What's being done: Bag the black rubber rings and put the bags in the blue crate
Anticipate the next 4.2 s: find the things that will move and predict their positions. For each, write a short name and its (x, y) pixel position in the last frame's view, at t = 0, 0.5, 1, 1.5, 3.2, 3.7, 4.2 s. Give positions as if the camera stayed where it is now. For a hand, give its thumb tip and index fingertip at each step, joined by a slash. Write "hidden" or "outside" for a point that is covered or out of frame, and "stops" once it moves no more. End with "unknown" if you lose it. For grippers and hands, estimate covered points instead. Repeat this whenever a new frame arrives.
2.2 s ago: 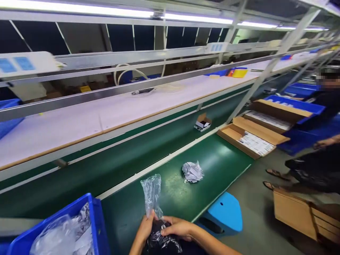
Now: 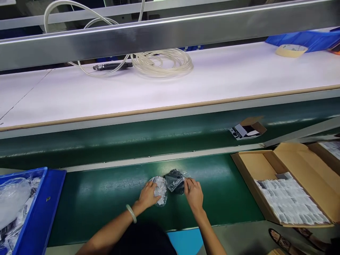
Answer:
clear bag for black rubber rings: (176, 181) (176, 181) (174, 183) (172, 182) (175, 245) (165, 230) (163, 224)
clear bag of white packets: (159, 191) (156, 191) (145, 194) (140, 196) hidden (144, 199) (148, 188)
left hand: (159, 197)/(160, 190) (148, 197)/(151, 198) (135, 200)/(136, 200) (134, 197)/(134, 197) unknown
right hand: (185, 182)/(181, 181) (185, 178)/(182, 176) (181, 173)/(178, 172) (181, 170)/(180, 172) (165, 211)/(163, 204) (156, 193)/(157, 196) (158, 190)/(159, 192)

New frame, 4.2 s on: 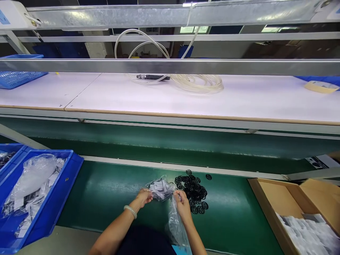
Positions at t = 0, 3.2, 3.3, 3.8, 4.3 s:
left hand: (155, 187)/(153, 193) outside outside outside outside

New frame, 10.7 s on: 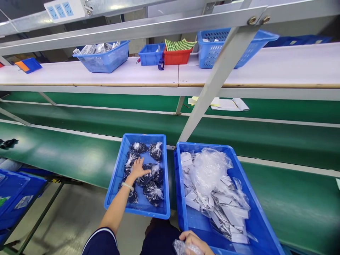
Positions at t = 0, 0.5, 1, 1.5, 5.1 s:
large clear bag stuffed with empty bags: (210, 169) (210, 169) (210, 169) (210, 169) (212, 192)
left hand: (147, 168)/(142, 157) (140, 174)/(138, 166) (131, 188)/(130, 179) (135, 183)/(132, 179) (210, 217)/(217, 216)

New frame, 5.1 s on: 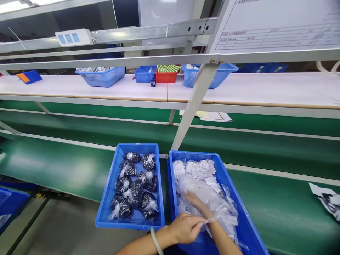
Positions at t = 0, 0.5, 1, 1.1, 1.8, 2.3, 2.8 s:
labelled tied bag of black rings: (127, 169) (127, 169) (127, 169) (127, 169) (128, 170) (130, 184) (149, 201)
large clear bag stuffed with empty bags: (202, 199) (231, 215) (232, 222) (222, 218) (216, 214) (214, 218) (214, 220)

